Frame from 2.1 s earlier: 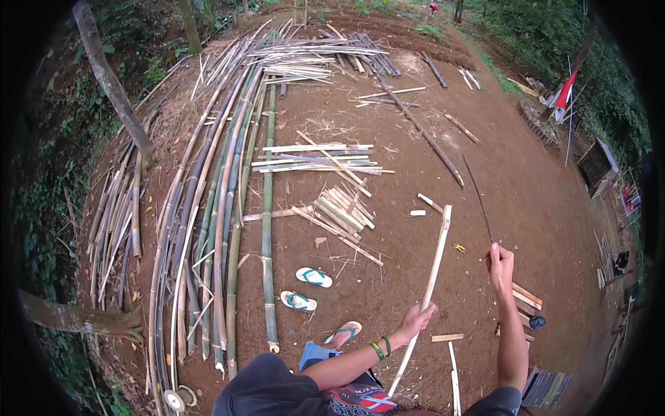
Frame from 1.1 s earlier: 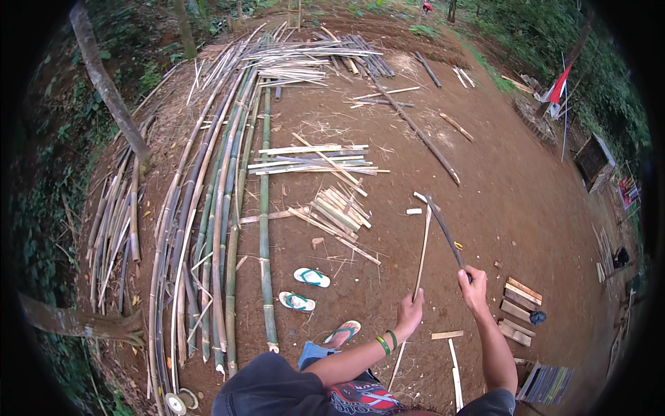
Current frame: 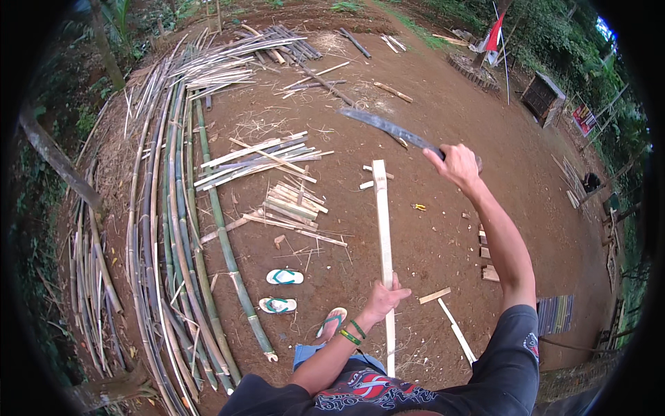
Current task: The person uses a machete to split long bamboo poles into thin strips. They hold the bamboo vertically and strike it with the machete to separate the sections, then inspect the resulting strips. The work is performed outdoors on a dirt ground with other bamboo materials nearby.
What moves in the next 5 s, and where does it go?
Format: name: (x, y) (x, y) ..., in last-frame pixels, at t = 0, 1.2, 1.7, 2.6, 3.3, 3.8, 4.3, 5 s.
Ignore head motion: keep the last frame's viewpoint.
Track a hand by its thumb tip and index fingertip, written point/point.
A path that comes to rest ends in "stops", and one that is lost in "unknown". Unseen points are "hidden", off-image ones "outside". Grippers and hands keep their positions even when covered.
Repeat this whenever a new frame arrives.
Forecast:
machete: (403, 134) (364, 209) (383, 150) (378, 130) (383, 249) (388, 256) (424, 122) (434, 97)
long split bamboo strip: (388, 272) (369, 258) (385, 269) (381, 266) (392, 274) (386, 261) (389, 273) (395, 283)
left hand: (408, 291)/(393, 291) (388, 268)/(375, 264) (402, 281)/(392, 280) (400, 275)/(382, 272) (415, 298)/(400, 301) (405, 291)/(392, 289) (406, 315)/(396, 313) (409, 330)/(398, 326)
right hand: (425, 153)/(442, 160) (389, 208)/(410, 200) (409, 171)/(427, 178) (391, 161)/(404, 169) (423, 254)/(427, 249) (420, 242)/(423, 233) (457, 157)/(460, 157) (455, 127)/(460, 131)

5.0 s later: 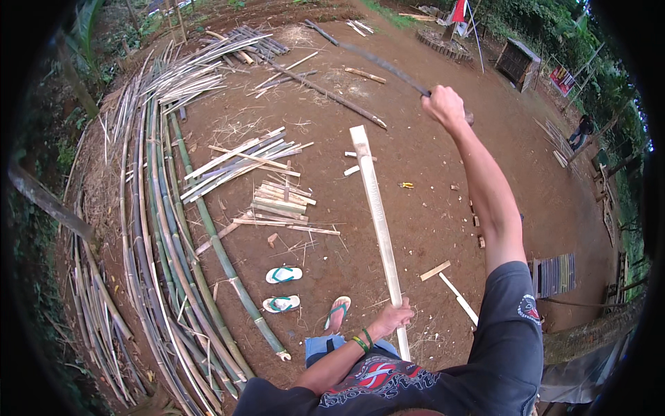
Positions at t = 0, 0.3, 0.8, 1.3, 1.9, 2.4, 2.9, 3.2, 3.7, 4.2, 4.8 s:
machete: (400, 75) (378, 142) (382, 279) (402, 59) (396, 166) (457, 202) hidden hidden hidden hidden hidden
long split bamboo strip: (390, 265) (385, 257) (383, 254) (390, 254) (404, 247) (398, 245) (424, 246) (449, 256) (456, 281) (468, 346) (520, 331)
left hand: (412, 309)/(400, 307) (409, 291)/(397, 290) (405, 287)/(399, 285) (416, 310)/(404, 310) (410, 284)/(413, 283) (377, 147)/(400, 158) (413, 139)/(420, 162) (439, 130)/(440, 161) (436, 178)/(436, 204) (482, 285)/(474, 301) (521, 327)/(531, 317)
right hand: (425, 101)/(431, 105) (410, 171)/(411, 174) (415, 263)/(419, 255) (423, 101)/(424, 107) (398, 207)/(402, 215) (441, 248)/(439, 243) (455, 341)/(454, 341) (463, 342)/(463, 342) (473, 353)/(472, 353) (485, 366)/(483, 367) (477, 348)/(476, 349)

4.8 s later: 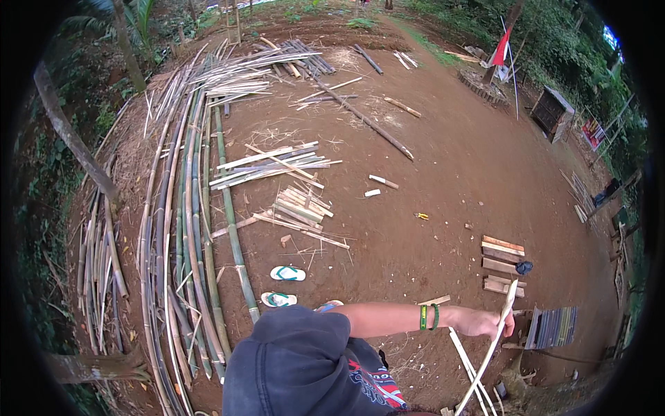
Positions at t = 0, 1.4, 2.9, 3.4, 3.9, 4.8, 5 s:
machete: hidden hidden hidden hidden outside (402, 351) (397, 342)
long split bamboo strip: (492, 348) (474, 341) (441, 351) (419, 385) (426, 404) (424, 398) (421, 397)
left hand: (493, 343)/(505, 336) (479, 332)/(486, 323) (432, 318)/(431, 302) (408, 360)/(408, 348) (403, 349)/(405, 348) (397, 351)/(393, 346) (385, 346)/(382, 346)
right hand: (453, 375)/(452, 377) (439, 357)/(436, 361) (434, 380)/(430, 384) (420, 414)/outside outside (371, 362)/(365, 367) (368, 360)/(364, 364)

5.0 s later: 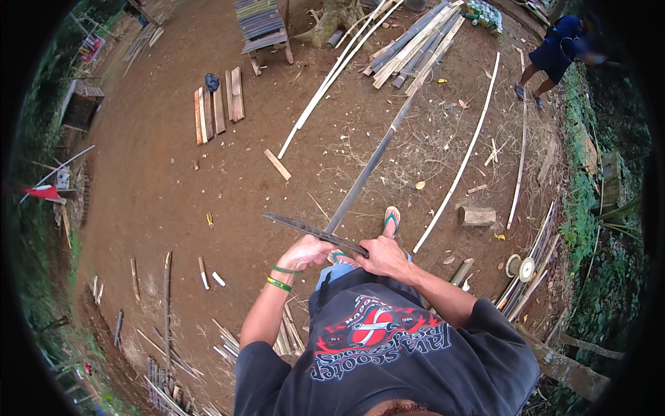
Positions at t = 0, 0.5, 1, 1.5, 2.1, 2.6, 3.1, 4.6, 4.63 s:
machete: (324, 236) (374, 185) (411, 156) (404, 155) (375, 141) (355, 118) (381, 145) (417, 147) (425, 138)
long split bamboo strip: (372, 164) (381, 169) (393, 150) (390, 149) (372, 155) (350, 154) (367, 131) (429, 164) (431, 169)
left hand: (335, 245)/(337, 247) (347, 246)/(348, 250) (334, 251)/(332, 257) (318, 252)/(311, 256) (280, 266)/(271, 260) (271, 241)/(270, 205) (217, 213)/(262, 230) (353, 345)/(312, 292) (357, 346)/(315, 293)
right hand: (358, 256)/(365, 253) (398, 219)/(402, 218) (430, 187)/(432, 188) (433, 178)/(434, 180) (356, 170)/(360, 175) (332, 163)/(337, 172) (389, 173)/(391, 176) (416, 195)/(417, 200) (423, 190)/(423, 193)

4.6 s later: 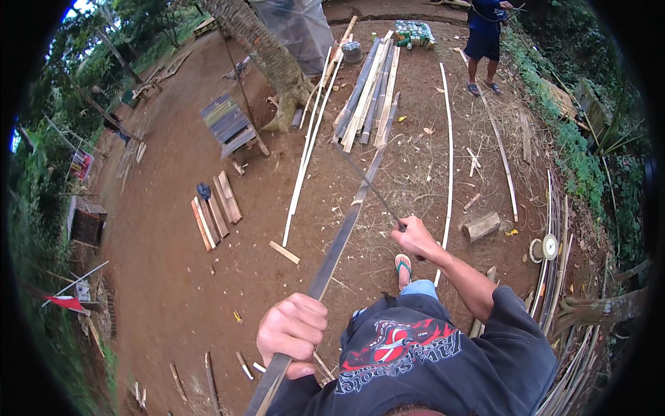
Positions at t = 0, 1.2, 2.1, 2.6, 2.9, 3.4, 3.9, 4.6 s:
machete: (376, 193) (348, 186) (358, 176) (349, 213) (418, 210) (433, 167) (391, 170) (364, 206)
long split bamboo strip: (342, 235) (342, 155) (330, 159) (329, 153) (374, 139) (379, 118) (373, 153) (356, 163)
left hand: (317, 370)/(290, 342) (224, 323)/(243, 329) (177, 302)/(213, 321) (190, 318)/(191, 298) (299, 259)/(304, 198) (313, 161)/(331, 177) (287, 233)/(312, 241) (250, 289)/(278, 295)
right hand: (391, 237)/(394, 240) (373, 211)/(378, 213) (381, 189)/(383, 191) (377, 227)/(377, 227) (418, 218)/(417, 219) (438, 200)/(443, 208) (395, 187)/(398, 191) (392, 197)/(396, 197)

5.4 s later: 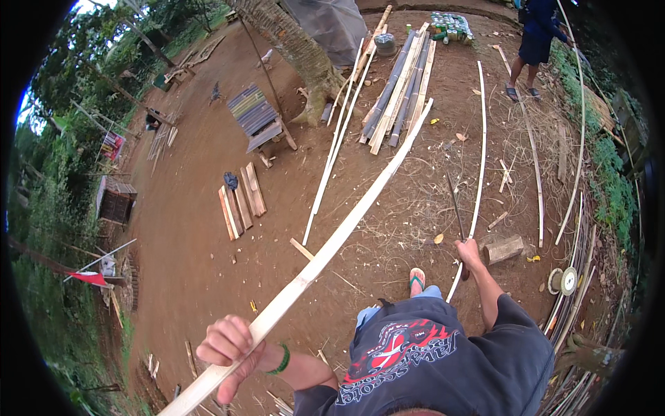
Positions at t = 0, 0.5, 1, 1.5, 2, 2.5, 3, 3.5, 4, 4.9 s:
machete: (458, 218) (328, 257) (314, 262) (326, 248) (358, 231) (366, 206) (389, 181) (302, 274) (352, 236) (407, 185)
long split bamboo strip: (339, 238) (302, 271) (286, 290) (302, 268) (324, 244) (338, 226) (322, 224) (306, 244) (309, 254) (337, 239)
left hand: (219, 395)/(235, 361) (217, 330)/(238, 342) (208, 353)/(228, 364) (196, 362)/(216, 373) (188, 370)/(208, 380) (153, 391)/(172, 401) (146, 387)/(163, 399) (154, 383)/(175, 395) (169, 398)/(190, 407) (175, 406)/(193, 412)
right hand: (457, 242)/(460, 248) (354, 296)/(367, 296) (352, 295)/(357, 293) (370, 268)/(374, 265) (397, 244)/(401, 242) (400, 220)/(404, 219) (412, 201)/(417, 202) (351, 268)/(356, 264) (380, 246)/(386, 245) (417, 206)/(420, 205)

